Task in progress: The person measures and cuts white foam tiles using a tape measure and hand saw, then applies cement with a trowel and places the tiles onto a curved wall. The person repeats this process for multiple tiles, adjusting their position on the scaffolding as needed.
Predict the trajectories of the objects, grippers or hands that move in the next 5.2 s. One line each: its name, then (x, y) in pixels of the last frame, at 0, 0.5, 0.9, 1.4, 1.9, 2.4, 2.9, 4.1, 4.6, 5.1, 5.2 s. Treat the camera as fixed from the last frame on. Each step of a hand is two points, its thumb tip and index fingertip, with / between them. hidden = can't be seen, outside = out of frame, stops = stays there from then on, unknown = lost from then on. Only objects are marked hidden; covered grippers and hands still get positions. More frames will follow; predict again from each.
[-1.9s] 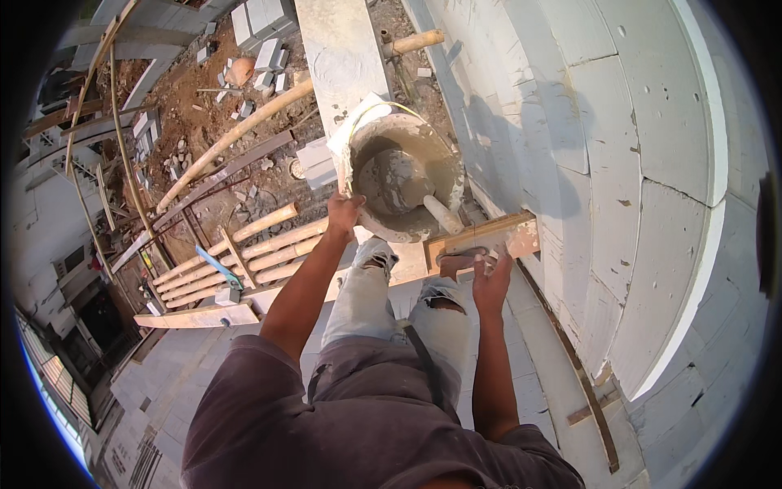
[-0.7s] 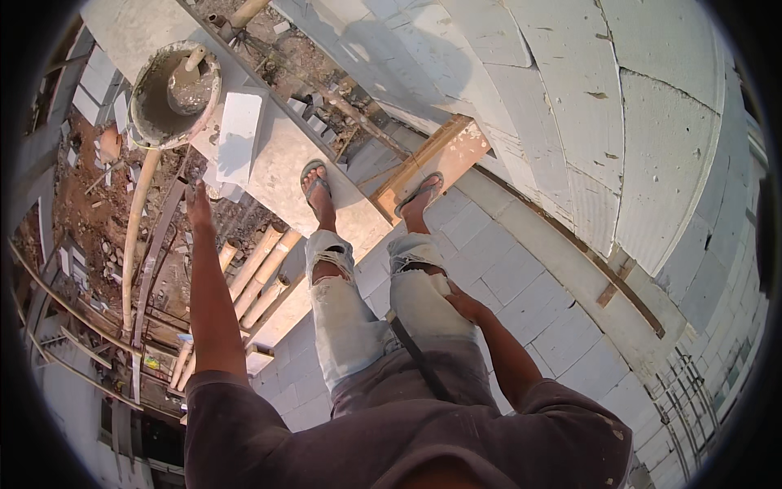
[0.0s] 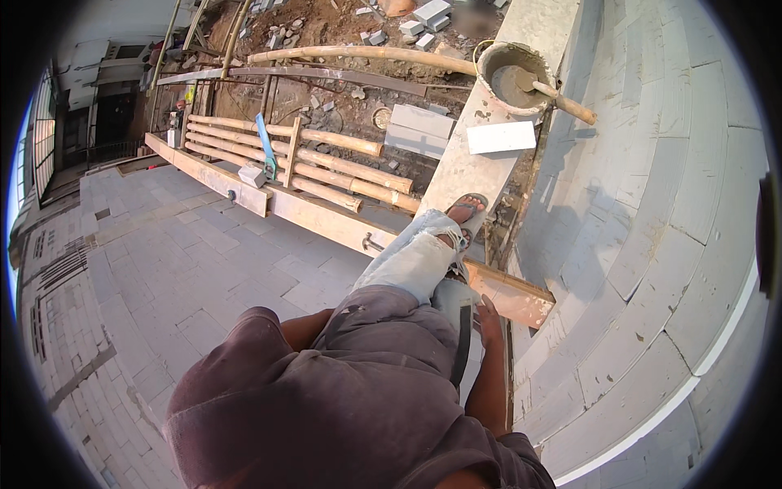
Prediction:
hand saw with green handle and blue blade: (266, 147) (266, 147) (266, 147) (266, 147) (266, 150) (270, 157) (308, 183) (465, 261) (467, 271) (453, 205) (450, 201)
white foam block: (501, 137) (501, 137) (501, 137) (501, 137) (501, 137) (501, 137) (501, 137) (467, 149) (471, 169) stops
left hand: (361, 320)/(366, 320) (333, 313)/(334, 313) (310, 286)/(302, 285) (309, 259)/(303, 253) (285, 257)/(291, 259) (289, 259)/(290, 256) (307, 256)/(301, 245) (475, 162)/(496, 145) (478, 186)/(502, 172) (458, 136)/(463, 138) (460, 139)/(467, 143)
right hand: (479, 306)/(481, 299) (509, 322)/(511, 315) (526, 260)/(529, 254) (342, 193)/(346, 187) (277, 175)/(276, 167) (267, 167)/(265, 156) (333, 219)/(344, 217) (430, 296)/(435, 299) (430, 290)/(437, 294) (418, 262)/(427, 264) (414, 255)/(420, 258)

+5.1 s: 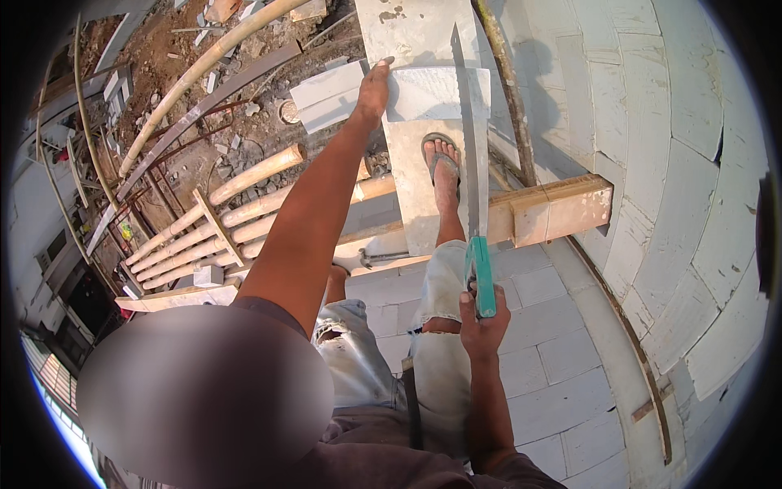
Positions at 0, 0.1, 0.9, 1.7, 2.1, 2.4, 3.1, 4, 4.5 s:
hand saw with green handle and blue blade: (473, 183) (461, 182) (430, 193) (407, 130) (390, 90) (404, 141) (402, 104) (465, 129) (449, 88)
white foam block: (437, 93) (440, 93) (443, 95) (440, 61) (440, 62) (438, 58) (440, 57) (438, 64) (425, 51)
left hand: (381, 60)/(388, 59) (387, 61)/(399, 62) (394, 63)/(394, 73) (393, 28)/(391, 44) (392, 27)/(391, 44) (391, 28)/(392, 44) (392, 26)/(392, 42) (410, 29)/(394, 43) (387, 21)/(378, 38)
right hand: (465, 297)/(477, 286) (451, 293)/(461, 284) (437, 301)/(447, 298) (439, 258)/(451, 260) (435, 234)/(446, 238) (434, 260)/(444, 265) (428, 240)/(439, 244) (472, 259)/(478, 267) (472, 232)/(481, 241)

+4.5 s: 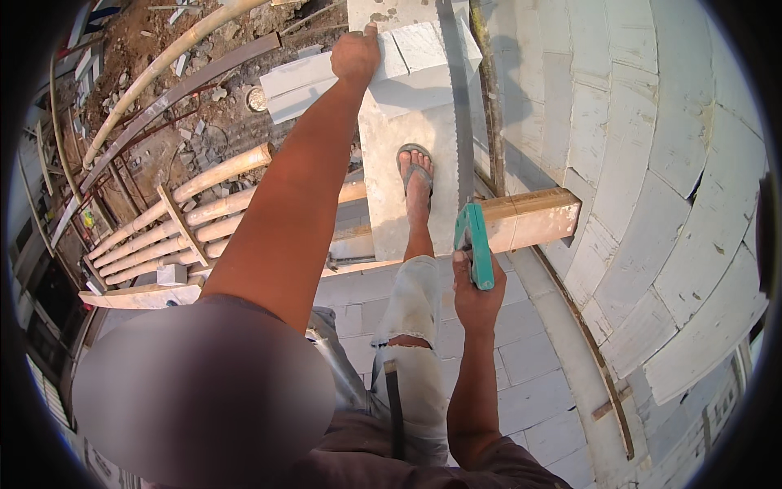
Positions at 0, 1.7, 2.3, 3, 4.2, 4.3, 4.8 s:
hand saw with green handle and blue blade: (466, 147) (485, 158) (481, 145) (478, 149) (466, 143) (466, 161) (464, 149)
white foam block: (418, 64) (436, 77) (438, 75) (438, 73) (438, 69) (437, 72) (438, 76)
left hand: (381, 26)/(367, 42) (431, 59)/(418, 52) (431, 55)/(419, 50) (431, 48)/(418, 43) (416, 42)/(410, 40) (415, 44)/(408, 43) (415, 52)/(408, 51)
right hand: (454, 264)/(461, 271) (480, 270)/(486, 275) (481, 263)/(485, 272) (477, 259)/(480, 266) (464, 262)/(466, 267) (462, 275)/(464, 281) (460, 265)/(460, 267)

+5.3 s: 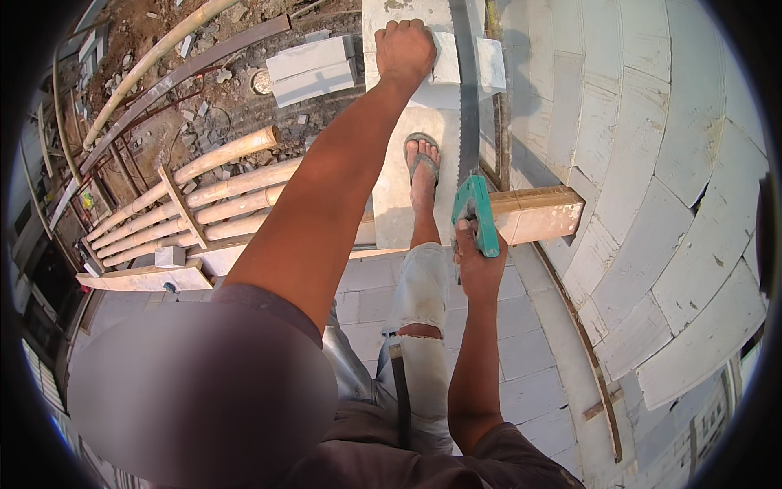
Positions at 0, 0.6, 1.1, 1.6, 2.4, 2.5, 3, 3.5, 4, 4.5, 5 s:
hand saw with green handle and blue blade: (469, 122) (469, 146) (454, 166) (457, 127) (447, 121) (456, 115) (447, 142) (447, 136) (460, 153) (458, 169) (452, 144)
white foam block: (448, 64) (450, 77) (448, 74) (449, 72) (454, 77) (450, 77) (450, 80) (450, 78) (448, 73) (452, 80) (449, 90)
left hand: (426, 36)/(418, 36) (430, 43)/(420, 44) (423, 34)/(411, 39) (428, 39)/(417, 41) (428, 45)/(418, 45) (425, 43)/(416, 45) (416, 38)/(411, 35) (416, 35)/(409, 27) (414, 28)/(404, 23) (420, 33)/(408, 37) (419, 49)/(410, 55)
right hand: (458, 224)/(463, 228) (448, 255)/(456, 258) (437, 273)/(442, 273) (444, 253)/(447, 255) (433, 215)/(445, 221) (444, 215)/(457, 221) (433, 247)/(438, 253) (442, 234)/(452, 241) (451, 260)/(460, 266) (452, 266)/(451, 270) (481, 244)/(473, 254)

